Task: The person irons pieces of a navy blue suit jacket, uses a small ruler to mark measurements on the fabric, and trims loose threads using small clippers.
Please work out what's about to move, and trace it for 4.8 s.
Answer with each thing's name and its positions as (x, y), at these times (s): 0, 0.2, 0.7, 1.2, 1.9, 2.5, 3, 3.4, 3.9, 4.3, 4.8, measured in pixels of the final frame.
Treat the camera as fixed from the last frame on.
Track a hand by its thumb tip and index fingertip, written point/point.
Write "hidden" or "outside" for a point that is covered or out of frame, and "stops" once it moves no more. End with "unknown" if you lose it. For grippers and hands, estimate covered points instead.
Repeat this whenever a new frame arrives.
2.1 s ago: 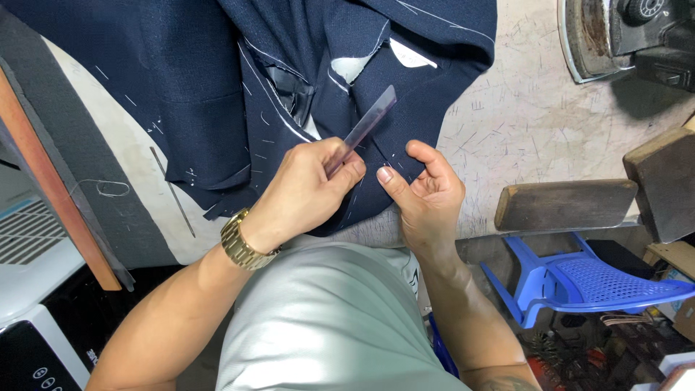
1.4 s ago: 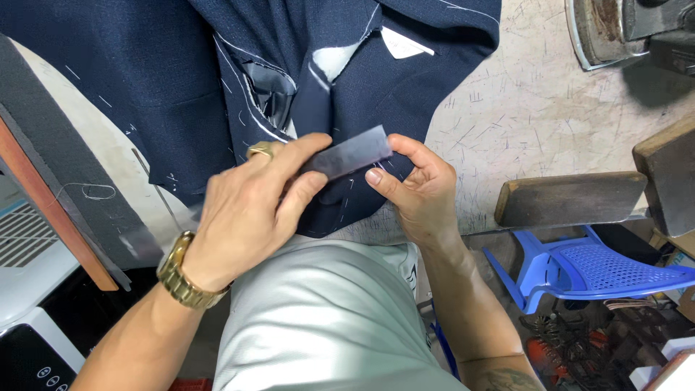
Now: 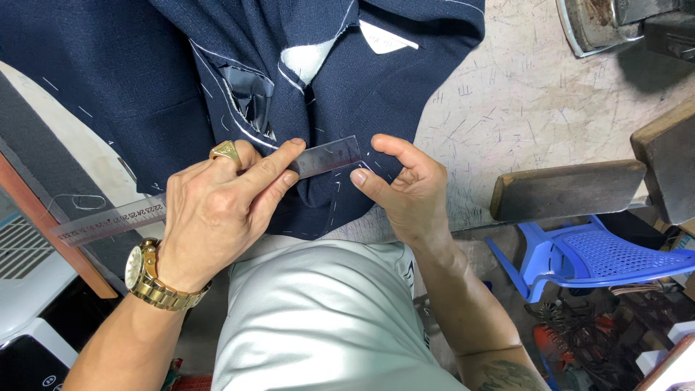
clear plastic ruler: (212, 193) (212, 194) (209, 200) (209, 205) (212, 204) (210, 205) (210, 208) (213, 207) stops

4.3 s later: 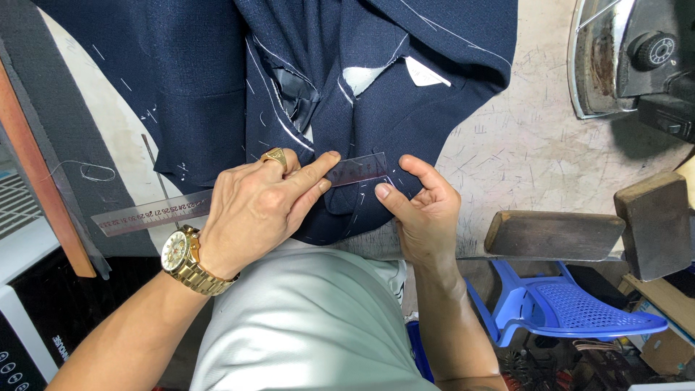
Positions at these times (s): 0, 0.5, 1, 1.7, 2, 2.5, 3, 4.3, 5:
navy blue suit jacket: (304, 103) (304, 104) (306, 105) (307, 105) (293, 93) (281, 87) (291, 103) (275, 139) (264, 151)
clear plastic ruler: (241, 195) (242, 194) (241, 194) (234, 194) (40, 178) (103, 163) (114, 172) stops
left hand: (325, 185)/(334, 154) (325, 186)/(335, 153) (324, 185)/(334, 153) (297, 175)/(301, 139) (105, 197)/(82, 175) (127, 167)/(65, 146) (193, 203)/(189, 205) (285, 282)/(283, 269) (258, 308)/(256, 300)
right hand: (379, 191)/(400, 161) (380, 191)/(401, 162) (379, 190)/(401, 161) (387, 189)/(406, 160) (385, 210)/(403, 202) (313, 259)/(312, 254) (359, 264)/(363, 251) (314, 277)/(332, 237) (304, 288)/(310, 274)

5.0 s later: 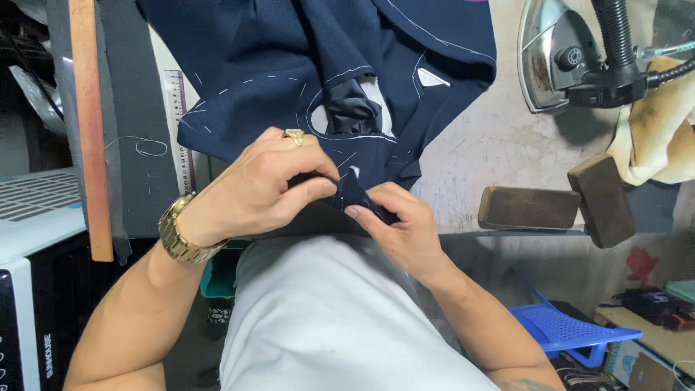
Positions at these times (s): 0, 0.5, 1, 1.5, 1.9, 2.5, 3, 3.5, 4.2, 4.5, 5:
navy blue suit jacket: (331, 98) (335, 99) (312, 77) (330, 59) (347, 51) (376, 56) (386, 84) (388, 55) (385, 59) (377, 72) (364, 78)
small red thread clippers: hidden hidden hidden hidden hidden outside outside outside outside (302, 150) (306, 164)
left hand: (336, 189)/(334, 185) (326, 209)/(337, 217) (325, 228)/(328, 223) (160, 88)/(162, 78) outside outside (395, 54)/(403, 60) outside outside (292, 172)/(292, 124) (313, 186)/(296, 147)
right hand: (351, 211)/(358, 195) (378, 208)/(370, 211) (384, 191)/(385, 190) (456, 136)/(462, 150) (477, 142)/(478, 155) (433, 151)/(436, 159) (406, 171)/(410, 159) (403, 158)/(405, 146) (392, 126)/(388, 132) (349, 129)/(345, 137) (340, 136)/(333, 146)

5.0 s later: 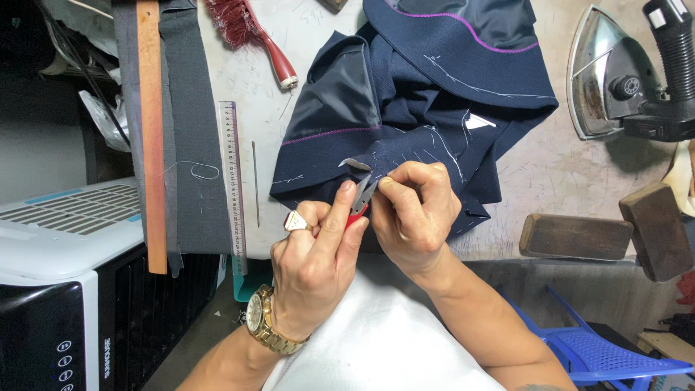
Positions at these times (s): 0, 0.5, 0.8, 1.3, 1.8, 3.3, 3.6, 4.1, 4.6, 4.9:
navy blue suit jacket: (413, 114) (413, 119) (417, 119) (415, 120) (414, 121) (434, 114) (454, 118) (430, 126) (420, 104) (431, 103)
small red thread clippers: (358, 204) (355, 206) (346, 220) (359, 217) (350, 219) (263, 115) (263, 115) (263, 115) hidden hidden
left hand: (363, 222)/(348, 186) (353, 221)/(345, 188) (350, 229)/(336, 194) (362, 228)/(350, 194) (355, 229)/(343, 196) (349, 180)/(334, 105) (397, 206)/(412, 199) (416, 185)/(416, 203) (439, 182)/(431, 181) (436, 170)/(417, 172)
right hand: (390, 173)/(384, 185) (386, 178)/(384, 189) (391, 180)/(389, 190) (390, 181)/(387, 193) (391, 183)/(390, 194) (413, 183)/(420, 180) (460, 196)/(471, 195) (443, 252)/(472, 205) (460, 186)/(490, 156) (467, 190)/(483, 179)

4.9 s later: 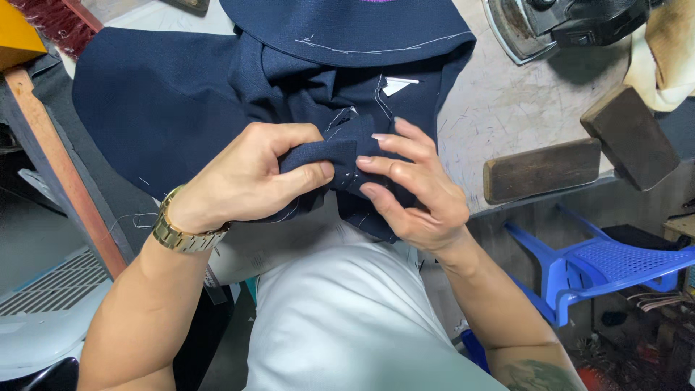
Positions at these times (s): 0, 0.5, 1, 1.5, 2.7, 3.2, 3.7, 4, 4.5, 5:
navy blue suit jacket: (293, 103) (287, 100) (287, 101) (282, 103) (270, 85) (280, 57) (278, 53) (278, 53) (272, 56) (270, 54)
clear plastic ruler: (214, 288) (214, 288) (214, 288) (214, 288) (146, 278) (194, 122) (198, 116) (201, 121) (204, 129) (205, 131)
left hand: (331, 170)/(310, 179) (324, 165)/(298, 175) (324, 167)/(301, 179) (319, 169)/(298, 181) (136, 272)/(130, 260) (239, 99)/(244, 69) (250, 85)/(259, 56) (251, 88)/(261, 58) stops
right hand: (366, 183)/(375, 169) (356, 189)/(375, 146) (358, 193)/(370, 145) (351, 187)/(361, 162) (361, 90)/(376, 62) (350, 112)/(358, 86) (350, 114)/(361, 90) (349, 109)/(355, 87) stops

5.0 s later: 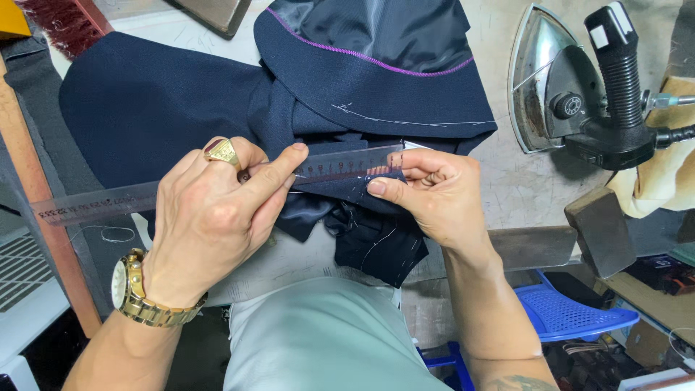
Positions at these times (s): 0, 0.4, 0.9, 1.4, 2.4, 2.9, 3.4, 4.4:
navy blue suit jacket: (304, 119) (304, 131) (293, 137) (292, 135) (301, 152) (298, 182) (11, 291) (226, 117)
clear plastic ruler: (219, 187) (121, 166) (131, 236) (136, 240) stops
left hand: (285, 171)/(302, 146) (120, 180)/(102, 152) (125, 235)/(94, 217) (275, 174)/(261, 123) (235, 233)/(210, 173) (29, 216)/(40, 206) outside/(38, 337) (262, 179)/(267, 195)
right hand: (372, 188)/(380, 167) (367, 198)/(371, 164) (372, 184)/(385, 148) (368, 184)/(383, 163) (335, 229)/(342, 190) (293, 325)/(307, 240) unknown

